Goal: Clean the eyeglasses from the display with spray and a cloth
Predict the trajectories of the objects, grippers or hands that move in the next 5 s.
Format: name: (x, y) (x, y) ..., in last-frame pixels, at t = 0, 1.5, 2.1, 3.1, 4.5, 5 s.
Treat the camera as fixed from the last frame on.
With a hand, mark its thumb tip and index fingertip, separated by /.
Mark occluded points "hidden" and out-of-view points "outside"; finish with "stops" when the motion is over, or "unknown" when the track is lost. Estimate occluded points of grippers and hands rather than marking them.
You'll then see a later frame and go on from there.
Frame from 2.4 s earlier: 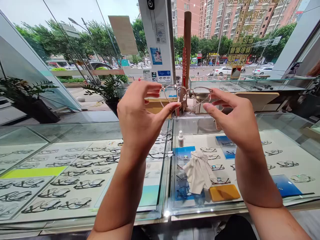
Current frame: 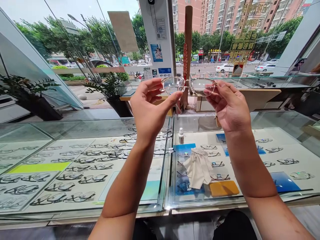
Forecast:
thin clear-rimmed eyeglasses: (189, 85) (193, 87) (153, 120) (156, 133) hidden hidden
black half-rim eyeglasses: hidden hidden hidden hidden (163, 127) (179, 131)
left hand: (180, 95)/(164, 79) (183, 89)/(190, 100) (136, 115)/(135, 119) (154, 131)/(154, 132) (162, 127)/(160, 130) (178, 133)/(176, 135)
right hand: (218, 84)/(207, 79) (195, 104)/(191, 97) (164, 133)/(163, 133) (162, 144)/(164, 145) (194, 133)/(198, 135) (178, 139)/(181, 140)

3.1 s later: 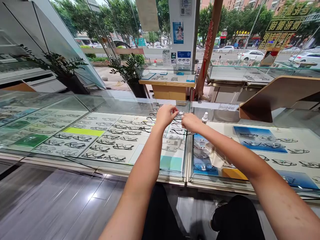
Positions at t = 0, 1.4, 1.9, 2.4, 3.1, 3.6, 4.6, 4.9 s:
black half-rim eyeglasses: hidden (190, 109) (208, 113) (208, 114) (211, 116) (209, 115) (209, 114) (215, 114)
left hand: (178, 112)/(177, 114) (189, 108)/(186, 111) (209, 114)/(204, 117) (212, 119)/(207, 116) (212, 122)/(208, 120) (211, 120)/(207, 119) (211, 119)/(200, 115) (215, 122)/(204, 117)
right hand: (183, 125)/(184, 127) (219, 118)/(223, 121) (207, 120)/(208, 122) (218, 113)/(216, 116) (213, 115)/(224, 105) (219, 117)/(221, 105) (210, 117)/(206, 115) (214, 113)/(209, 117)

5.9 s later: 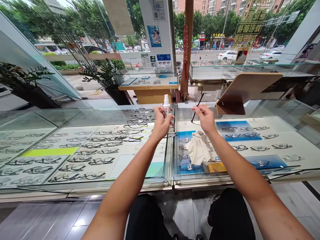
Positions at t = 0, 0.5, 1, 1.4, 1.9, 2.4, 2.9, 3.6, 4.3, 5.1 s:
black half-rim eyeglasses: (197, 109) (186, 118) (183, 122) (183, 122) (187, 116) (192, 113) (201, 108) (207, 105) (204, 107) (194, 111)
small white spray bottle: (166, 107) (166, 117) (169, 117) (169, 117) (173, 120) (180, 120) (181, 119) (184, 118) stops
beige cleaning cloth: (198, 148) (198, 148) (198, 148) (198, 148) (198, 148) (198, 148) (198, 148) (198, 148) (198, 150) (181, 138)
left hand: (174, 115)/(166, 111) (161, 103)/(171, 118) (175, 112)/(174, 119) (175, 112)/(173, 119) (181, 118)/(177, 122) (183, 121)/(181, 121) (183, 120)/(181, 119) (192, 128)/(192, 127) (194, 137)/(195, 137) (183, 122)/(182, 125)
right hand: (195, 107)/(191, 110) (184, 117)/(182, 122) (180, 122)/(179, 128) (180, 123)/(179, 128) (186, 115)/(183, 120) (191, 110)/(188, 115) (204, 101)/(201, 104) (208, 97)/(207, 100) (206, 98)/(204, 102) (196, 110)/(193, 114)

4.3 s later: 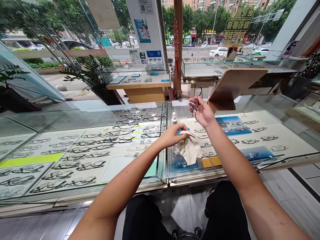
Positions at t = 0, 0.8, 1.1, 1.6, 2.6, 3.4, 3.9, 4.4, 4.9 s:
black half-rim eyeglasses: (195, 104) (185, 108) (183, 109) (183, 110) (182, 108) (187, 104) (180, 109) stops
beige cleaning cloth: (190, 147) (171, 136) (175, 136) (172, 134) (172, 127) (176, 129) (177, 139) (179, 137) (175, 133)
left hand: (186, 135)/(188, 134) (174, 120)/(173, 123) (179, 123)/(171, 128) (173, 118)/(171, 124) (169, 117)/(163, 126) (182, 127)/(179, 131) (179, 119)/(177, 125) (184, 127)/(184, 124) (176, 117)/(178, 118)
right hand: (196, 95)/(195, 99) (186, 107)/(183, 111) (181, 108)/(180, 112) (182, 108)/(180, 112) (180, 109)/(177, 112) (185, 105)/(182, 107) (180, 111)/(176, 115) (180, 110)/(176, 114) (175, 116)/(169, 118)

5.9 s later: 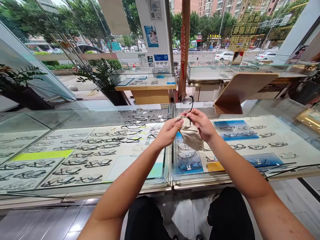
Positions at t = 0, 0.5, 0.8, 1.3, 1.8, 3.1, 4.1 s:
black half-rim eyeglasses: (189, 112) (188, 113) (186, 114) (184, 122) (184, 120) (183, 127) (195, 115)
beige cleaning cloth: (190, 133) (184, 136) (184, 131) (174, 130) (176, 130) (177, 136) (178, 136)
left hand: (186, 121)/(189, 123) (181, 116)/(184, 125) (177, 113)/(180, 121) (171, 109)/(174, 111) (181, 119)/(180, 115) (177, 113)/(175, 123) (184, 118)/(184, 124)
right hand: (188, 114)/(188, 117) (186, 116)/(185, 118) (187, 117)/(189, 122) (183, 125)/(185, 129) (184, 121)/(187, 125) (182, 127)/(186, 131) (197, 115)/(196, 121)

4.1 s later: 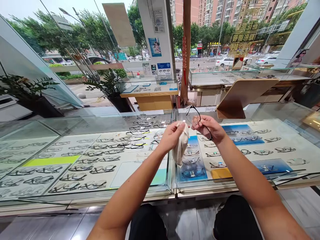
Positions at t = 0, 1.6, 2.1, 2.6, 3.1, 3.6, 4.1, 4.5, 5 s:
black half-rim eyeglasses: (198, 121) (190, 127) (190, 128) (189, 101) (179, 79) (181, 81) (173, 68) (178, 72) (182, 72)
small white spray bottle: hidden (200, 135) (200, 135) (200, 135) (201, 133) (196, 121) (193, 119) stops
beige cleaning cloth: (181, 142) (195, 158) stops
left hand: (187, 124)/(188, 130) (189, 132)/(176, 115) (189, 131)/(177, 117) (188, 110)/(171, 91) (182, 89)/(160, 68) (186, 92)/(163, 71) (175, 77)/(149, 57) (177, 82)/(156, 65) (177, 85)/(159, 61)

